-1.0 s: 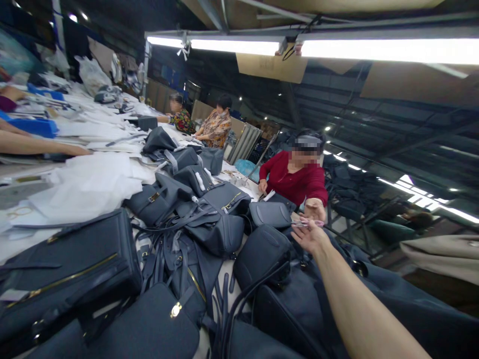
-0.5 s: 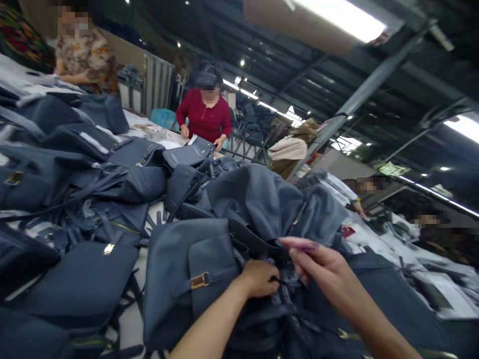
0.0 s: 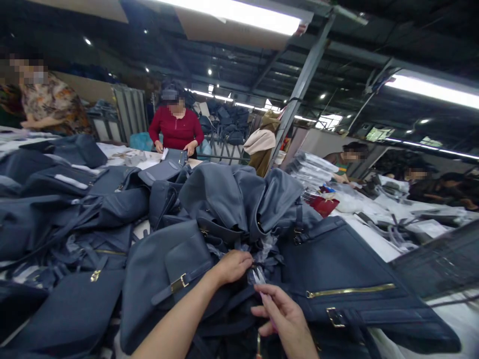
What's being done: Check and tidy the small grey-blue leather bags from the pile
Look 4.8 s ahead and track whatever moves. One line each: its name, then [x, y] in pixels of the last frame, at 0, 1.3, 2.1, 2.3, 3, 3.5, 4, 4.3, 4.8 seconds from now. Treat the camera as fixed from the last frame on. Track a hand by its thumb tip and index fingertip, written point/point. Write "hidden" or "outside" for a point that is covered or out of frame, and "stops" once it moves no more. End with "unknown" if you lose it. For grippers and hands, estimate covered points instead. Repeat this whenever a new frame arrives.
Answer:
pink thread snips: [263, 289] [258, 269] [257, 271] [258, 272] [259, 274] [260, 275] [256, 282] [258, 283] hidden
left hand: [252, 261]/[253, 270] [249, 264]/[254, 270] [249, 266]/[254, 270] [249, 267]/[254, 272] stops
right hand: [262, 292]/[257, 287] [260, 268]/[256, 269] [260, 267]/[259, 279] [259, 264]/[259, 277] [261, 266]/[258, 275] [259, 261]/[260, 278] [258, 265]/[255, 284] [259, 266]/[255, 285] unknown

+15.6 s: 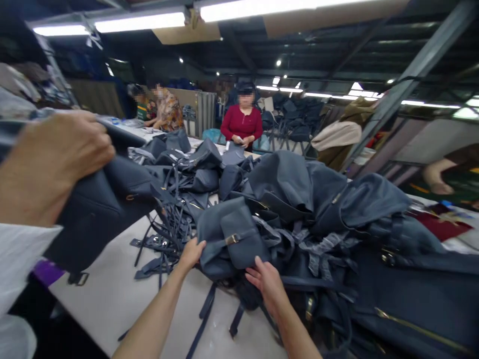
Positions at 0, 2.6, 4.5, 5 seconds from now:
small grey-blue leather bag with buckled flap: [228, 240] hidden [219, 296] [219, 297]
left hand: [200, 239]/[200, 242] outside outside [207, 309]/[212, 308]

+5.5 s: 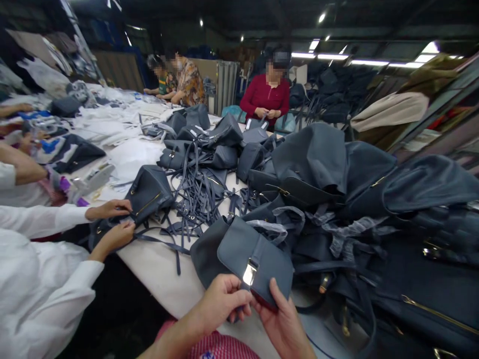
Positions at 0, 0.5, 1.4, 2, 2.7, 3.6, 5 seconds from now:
small grey-blue leather bag with buckled flap: [243, 264] [248, 272] [245, 275] [244, 274] [245, 273] [245, 273] [250, 256]
left hand: [250, 299]/[248, 306] [247, 296]/[252, 292] [251, 304]/[236, 296] [252, 304]/[239, 287] [257, 304]/[243, 287] [248, 300]/[244, 289] [159, 288]/[166, 287]
right hand: [273, 278]/[268, 274] [273, 286]/[267, 283] [271, 296]/[262, 287] [272, 296]/[262, 285] [274, 297]/[264, 284] [275, 295]/[268, 286] [315, 247]/[295, 233]

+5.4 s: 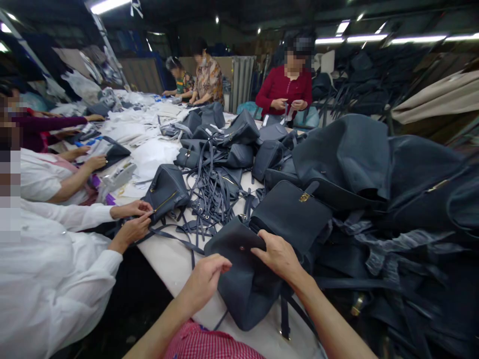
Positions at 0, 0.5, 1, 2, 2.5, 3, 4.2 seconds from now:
left hand: [224, 268]/[233, 270] [232, 249]/[237, 245] [239, 250]/[238, 251] [224, 286]/[219, 287] [237, 257]/[239, 263] [223, 300]/[215, 304] [306, 279]/[304, 289]

